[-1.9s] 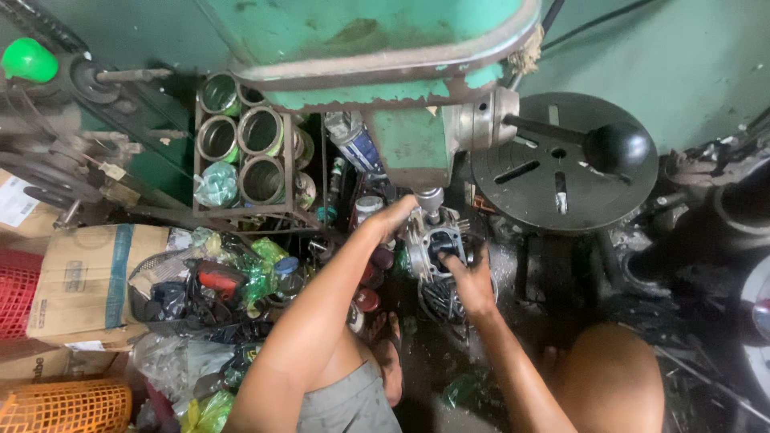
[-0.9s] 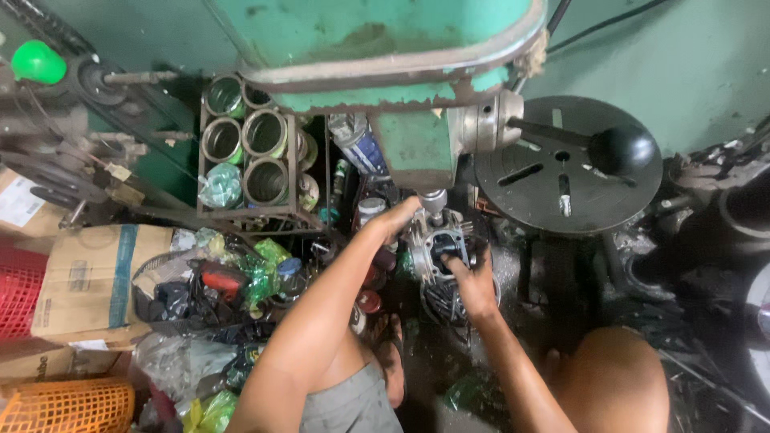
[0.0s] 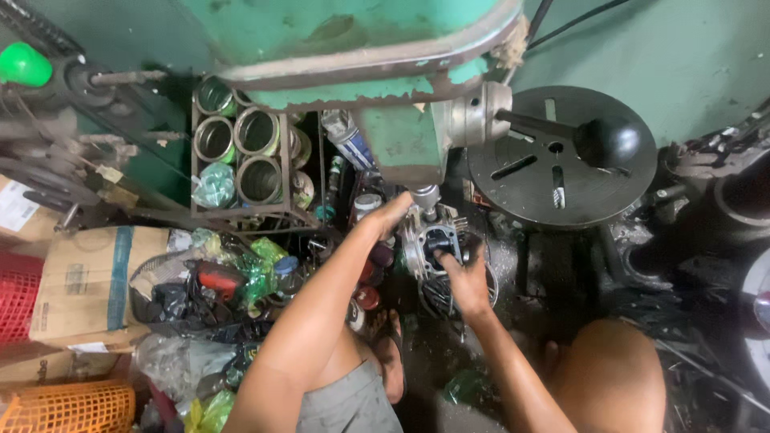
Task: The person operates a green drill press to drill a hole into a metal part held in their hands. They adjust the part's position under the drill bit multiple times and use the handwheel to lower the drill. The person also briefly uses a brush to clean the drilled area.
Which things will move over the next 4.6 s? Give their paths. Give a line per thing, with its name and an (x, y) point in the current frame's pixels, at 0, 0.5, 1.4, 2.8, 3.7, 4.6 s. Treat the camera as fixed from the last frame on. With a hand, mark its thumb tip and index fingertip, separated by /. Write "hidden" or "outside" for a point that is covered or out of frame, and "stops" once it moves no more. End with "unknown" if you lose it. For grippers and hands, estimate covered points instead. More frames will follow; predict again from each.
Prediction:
left hand: (442, 196)/(433, 213) (433, 195)/(428, 210) (433, 195)/(428, 210) (425, 191)/(427, 199) stops

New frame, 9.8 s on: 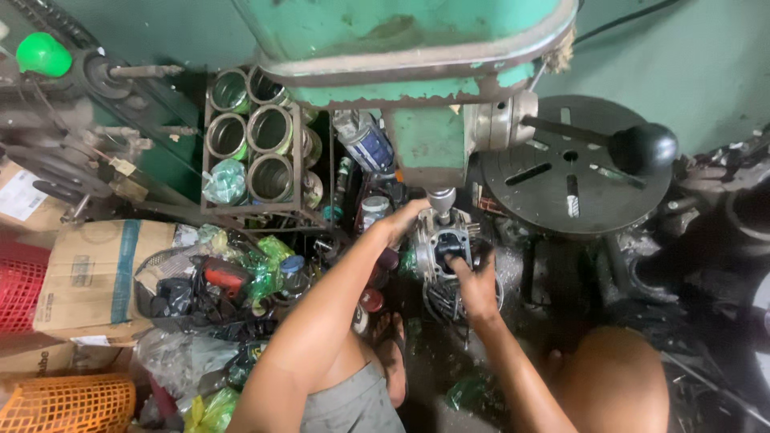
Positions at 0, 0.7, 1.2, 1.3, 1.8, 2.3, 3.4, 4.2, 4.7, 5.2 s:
hammer with metal pipe handle: hidden hidden hidden hidden hidden hidden (578, 280) (504, 304) (493, 299) (271, 338)
left hand: (448, 202)/(445, 211) (447, 201)/(446, 212) (450, 206)/(448, 218) (452, 207)/(449, 219) (452, 207)/(449, 216) (338, 52)/(341, 50) (408, 226)/(437, 236) (401, 227)/(436, 232) stops
right hand: (444, 254)/(468, 239) (439, 256)/(467, 239) (440, 254)/(467, 238) (441, 254)/(470, 238) (444, 253)/(476, 239) (445, 265)/(467, 244) (618, 270)/(588, 275) (505, 285)/(483, 281) (492, 276)/(475, 282) (266, 325)/(276, 335)

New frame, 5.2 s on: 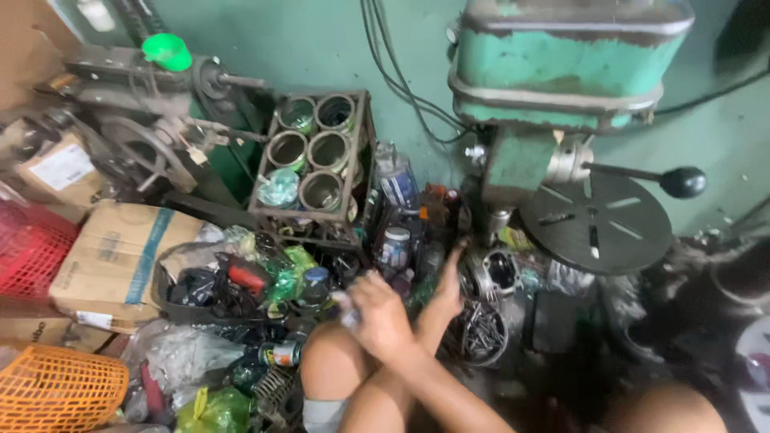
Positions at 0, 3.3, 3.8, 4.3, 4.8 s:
finned metal cylinder head: (490, 273) (471, 306) (471, 327) (498, 305) (484, 280)
hammer with metal pipe handle: (350, 309) (474, 330) (493, 319) (510, 310) (525, 302)
left hand: (453, 242)/(473, 253) (455, 284)/(460, 288) (469, 285)/(471, 312) (475, 277)/(481, 283) (465, 246)/(455, 268)
right hand: (349, 296)/(354, 308) (472, 310)/(468, 306) (491, 317)/(491, 325) (493, 312)/(483, 322) (503, 299)/(516, 306)

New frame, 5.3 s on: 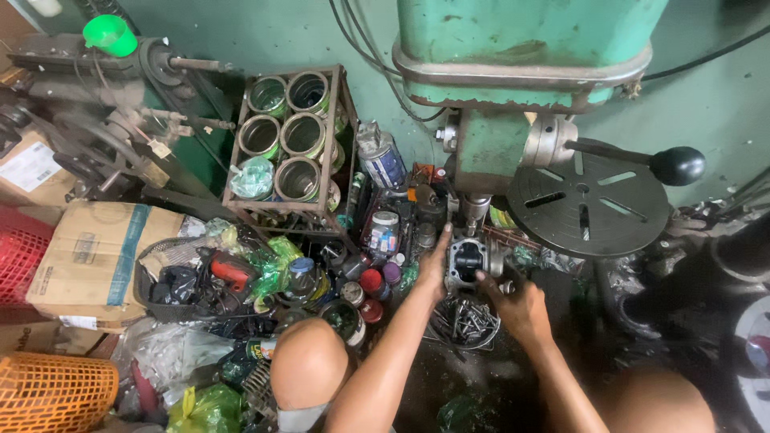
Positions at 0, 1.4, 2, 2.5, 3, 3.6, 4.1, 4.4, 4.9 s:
hammer with metal pipe handle: (508, 283) (445, 338) (430, 318) (551, 236) (540, 286) (546, 281) (523, 292) (513, 296) (637, 228)
left hand: (453, 227)/(454, 245) (447, 223)/(450, 238) (450, 224)/(453, 249) (447, 225)/(451, 244) (453, 213)/(456, 232) (450, 221)/(432, 240) (448, 222)/(437, 239) (448, 220)/(458, 227) (451, 223)/(447, 231)
right hand: (475, 277)/(490, 282) (436, 326)/(438, 313) (427, 300)/(427, 294) (582, 236)/(592, 252) (562, 250)/(566, 258) (558, 269)/(535, 271) (521, 274)/(505, 271) (520, 279)/(503, 281) (635, 201)/(626, 202)

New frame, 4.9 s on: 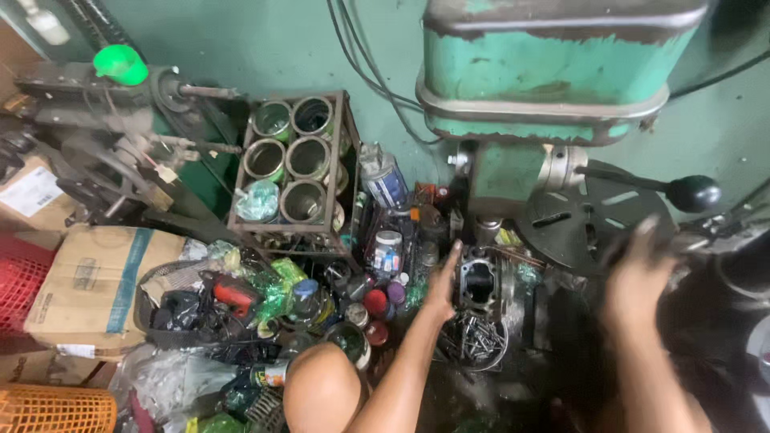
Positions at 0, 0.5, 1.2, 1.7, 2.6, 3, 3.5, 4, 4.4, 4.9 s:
left hand: (460, 244)/(455, 252) (437, 213)/(419, 213) (476, 245)/(470, 241) (485, 236)/(476, 246) (490, 231)/(485, 237) stops
right hand: (645, 223)/(634, 223) (494, 288)/(507, 275) (500, 271)/(505, 277) (497, 268)/(501, 275) (498, 269)/(503, 276) (500, 268)/(505, 274) (501, 270)/(510, 271) (499, 267)/(504, 271) (498, 269)/(501, 274) (496, 268)/(499, 276)

